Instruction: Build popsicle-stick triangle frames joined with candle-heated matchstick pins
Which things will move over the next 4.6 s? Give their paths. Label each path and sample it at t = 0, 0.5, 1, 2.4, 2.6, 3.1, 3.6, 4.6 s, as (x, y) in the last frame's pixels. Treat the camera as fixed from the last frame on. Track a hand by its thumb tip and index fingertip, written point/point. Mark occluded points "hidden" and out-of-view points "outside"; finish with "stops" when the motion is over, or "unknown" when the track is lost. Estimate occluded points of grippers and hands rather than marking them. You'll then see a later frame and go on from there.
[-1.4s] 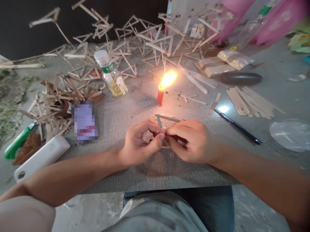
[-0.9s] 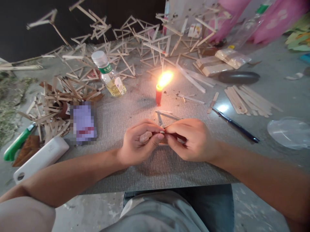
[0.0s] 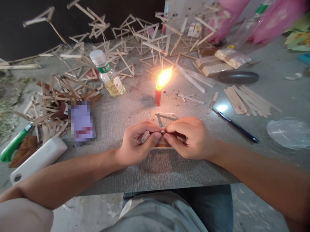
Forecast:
left hand: (161, 135)/(164, 135) (161, 133)/(162, 135) (156, 136)/(162, 130) (88, 116)/(80, 114) (87, 116)/(78, 113) (87, 117)/(78, 113) (88, 117)/(79, 112) (54, 121)/(51, 121)
right hand: (166, 134)/(170, 139) (164, 133)/(169, 138) (168, 135)/(167, 138) (190, 127)/(184, 132) (191, 127)/(185, 131) (190, 126)/(185, 131) (190, 125)/(185, 131) (198, 103)/(192, 102)

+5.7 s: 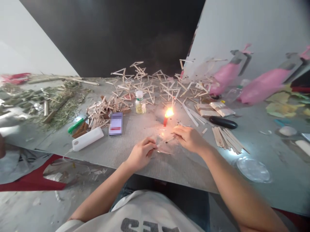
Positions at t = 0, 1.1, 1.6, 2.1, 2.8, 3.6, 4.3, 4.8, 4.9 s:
popsicle-stick triangle frame: (162, 143) (167, 140) (166, 138) (165, 137) (164, 137) (160, 133) (154, 127) (159, 134) (159, 135)
left hand: (151, 150)/(157, 150) (169, 148)/(164, 148) (165, 142)/(162, 146) (167, 141)/(163, 145) (166, 145)/(165, 138) (164, 134)/(163, 137) (158, 126)/(155, 131) (162, 134)/(161, 138) (162, 135)/(161, 138)
right hand: (174, 135)/(172, 136) (176, 134)/(174, 138) (177, 137)/(173, 125) (178, 130)/(176, 129) (176, 131)/(174, 130) (177, 131)/(180, 122) (159, 152)/(162, 155) (168, 131)/(169, 136) (169, 130)/(169, 133)

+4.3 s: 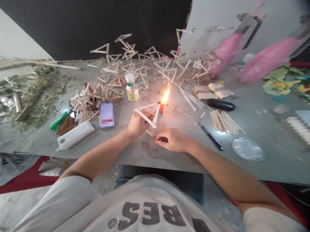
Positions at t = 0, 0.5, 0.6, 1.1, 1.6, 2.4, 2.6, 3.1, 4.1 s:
popsicle-stick triangle frame: (150, 116) (155, 124) (155, 124) (157, 124) (157, 123) (157, 127) stops
left hand: (153, 115)/(151, 120) (158, 123)/(158, 126) (159, 123)/(157, 127) (161, 126)/(159, 127) (159, 127)/(158, 128) (159, 128)/(158, 130) (160, 129)/(157, 130) (160, 129)/(153, 132) (159, 126)/(152, 131)
right hand: (156, 142)/(159, 145) (165, 120)/(166, 124) (166, 118)/(166, 121) (162, 120)/(161, 123) (163, 122)/(160, 124) (162, 122)/(160, 124) (162, 122)/(160, 124) (162, 123)/(160, 124) (182, 114)/(185, 114)

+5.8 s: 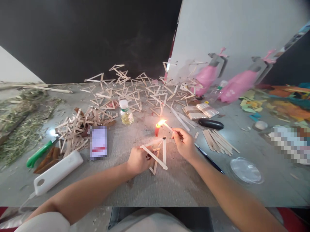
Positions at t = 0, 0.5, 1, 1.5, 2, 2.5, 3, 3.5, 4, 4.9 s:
translucent hot glue stick: (170, 129) (169, 129) (169, 129) (169, 129) (168, 129) (169, 130) (168, 130) (168, 129) (169, 129) (180, 126)
right hand: (174, 132)/(170, 132) (173, 132)/(170, 131) (172, 132)/(169, 132) (172, 132)/(169, 132) (172, 132)/(169, 133) (172, 132)/(169, 133) (172, 132)/(168, 132) (172, 132)/(169, 132) (172, 132)/(168, 132) (183, 128)/(180, 128)

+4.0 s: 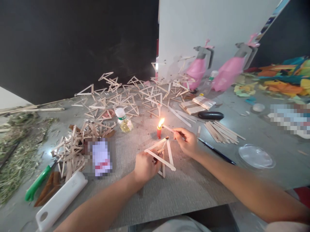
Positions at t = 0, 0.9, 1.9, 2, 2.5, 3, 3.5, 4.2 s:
translucent hot glue stick: (171, 130) (181, 125) (185, 145) (184, 145) (179, 150) (178, 151) (179, 151) (180, 154)
right hand: (174, 132)/(171, 133) (185, 127)/(182, 127) (189, 137)/(186, 142) (186, 138)/(183, 144) (179, 142)/(178, 148) (178, 143)/(176, 148) (179, 146)/(176, 149) (181, 152)/(175, 150)

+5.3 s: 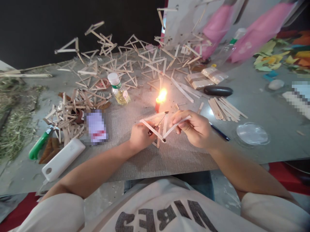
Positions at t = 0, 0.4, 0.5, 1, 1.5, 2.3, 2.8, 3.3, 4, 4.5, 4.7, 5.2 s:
popsicle-stick triangle frame: (156, 127) (156, 127) (156, 127) (156, 126) (156, 125) (155, 124) (157, 127) (157, 125) (154, 124) (150, 125) (148, 125) (151, 125)
translucent hot glue stick: (176, 126) (176, 127) (177, 127) (177, 127) (176, 128) (177, 127) (242, 106) (187, 106) (180, 108) stops
right hand: (179, 123)/(173, 124) (180, 123)/(175, 126) (180, 122)/(176, 127) (181, 125)/(177, 131) (181, 126)/(176, 132) (183, 127)/(176, 130) (248, 107)/(247, 102) (188, 108)/(189, 111) (180, 110)/(179, 109) (183, 110)/(183, 108) (177, 121)/(174, 120) (166, 152)/(168, 159)

